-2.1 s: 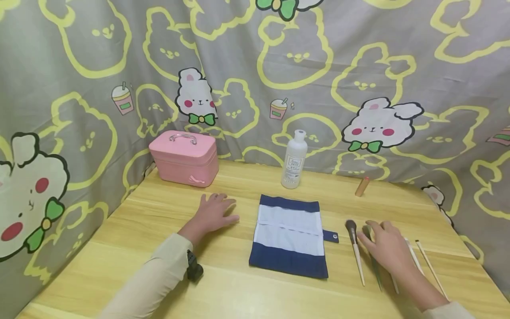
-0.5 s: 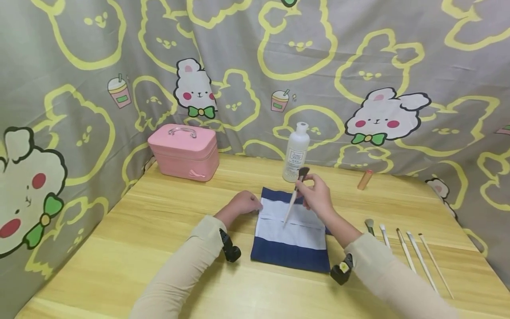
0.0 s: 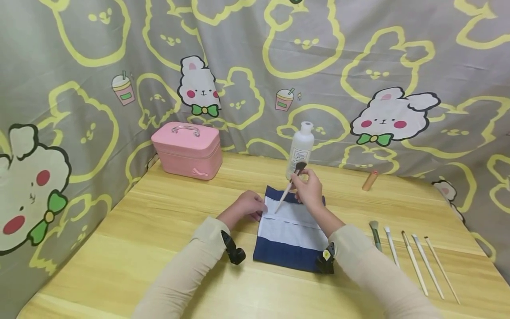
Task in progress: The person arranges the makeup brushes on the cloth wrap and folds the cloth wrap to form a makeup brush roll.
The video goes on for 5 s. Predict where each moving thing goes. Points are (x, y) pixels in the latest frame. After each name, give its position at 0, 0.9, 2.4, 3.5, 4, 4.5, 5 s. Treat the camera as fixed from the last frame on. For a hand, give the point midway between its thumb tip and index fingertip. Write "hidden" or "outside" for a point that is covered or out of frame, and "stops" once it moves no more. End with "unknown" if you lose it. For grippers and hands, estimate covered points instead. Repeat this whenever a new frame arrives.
large powder brush with brown bristles and cream handle: (288, 188) (273, 209) (269, 223) stops
green makeup brush: (379, 247) (379, 247) (379, 247) (379, 247) (379, 247) (382, 252) (364, 238)
right hand: (296, 174) (276, 198) (273, 207) (359, 197) (379, 228) (379, 243) (360, 223)

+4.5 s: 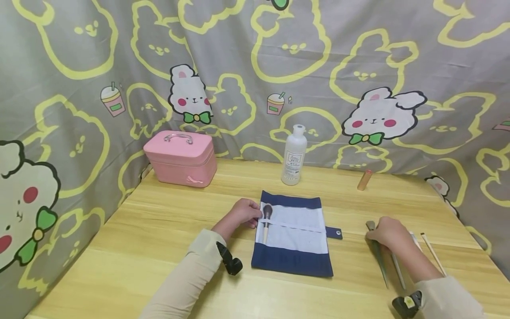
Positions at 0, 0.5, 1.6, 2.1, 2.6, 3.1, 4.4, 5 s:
green makeup brush: (378, 253) (360, 239) (293, 191) (290, 195) (285, 204) (284, 221) (283, 230) (283, 227)
right hand: (377, 242) (356, 223) (299, 178) (293, 184) (286, 193) (283, 210) (285, 217) (308, 198)

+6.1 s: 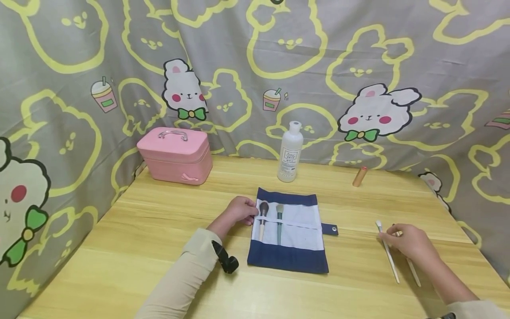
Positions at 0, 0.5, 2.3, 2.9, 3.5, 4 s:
white makeup brush with white bristles: (388, 251) (386, 249) (296, 200) (292, 220) (291, 223) (292, 226)
right hand: (385, 237) (382, 235) (299, 194) (293, 211) (292, 211) (294, 218)

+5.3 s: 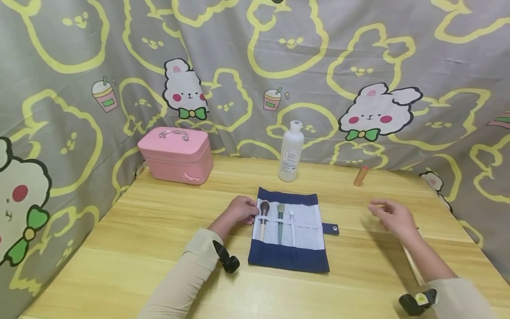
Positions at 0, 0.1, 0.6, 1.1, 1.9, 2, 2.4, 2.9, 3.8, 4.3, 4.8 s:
cream makeup brush with small dark tip: (411, 262) (411, 262) (411, 262) (399, 249) (331, 205) (324, 201) (310, 196) (306, 198) (301, 222) (301, 225) (301, 226)
right hand: (373, 205) (386, 209) (404, 235) (396, 234) (336, 194) (330, 189) (316, 184) (311, 192) (302, 212) stops

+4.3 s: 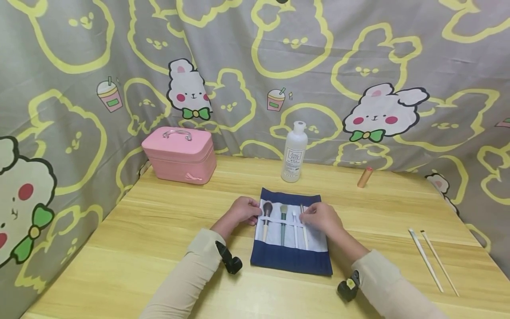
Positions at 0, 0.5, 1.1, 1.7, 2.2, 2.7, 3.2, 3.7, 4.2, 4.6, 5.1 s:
white flat makeup brush with gray tip: (426, 261) (426, 261) (426, 261) (426, 261) (426, 261) (426, 261) (429, 262) (407, 243) (352, 213) (331, 202) (320, 201)
right hand: (304, 218) (306, 217) (307, 223) (307, 220) (344, 209) (418, 226) (419, 243) (405, 224) (356, 197) (340, 188) (325, 190)

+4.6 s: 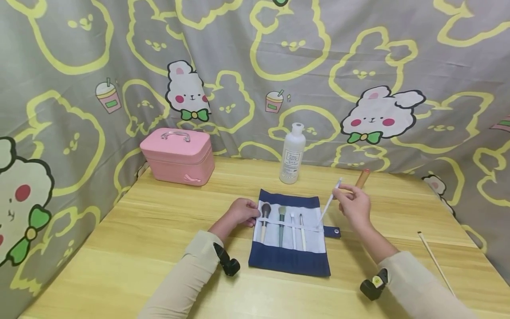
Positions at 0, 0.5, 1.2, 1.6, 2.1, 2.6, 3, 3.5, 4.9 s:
white flat makeup brush with gray tip: (329, 203) (318, 202) (309, 224) (309, 229) (309, 231) stops
right hand: (337, 190) (323, 191) (311, 210) (310, 219) (310, 217) (312, 224) (317, 215) (379, 209) (432, 248)

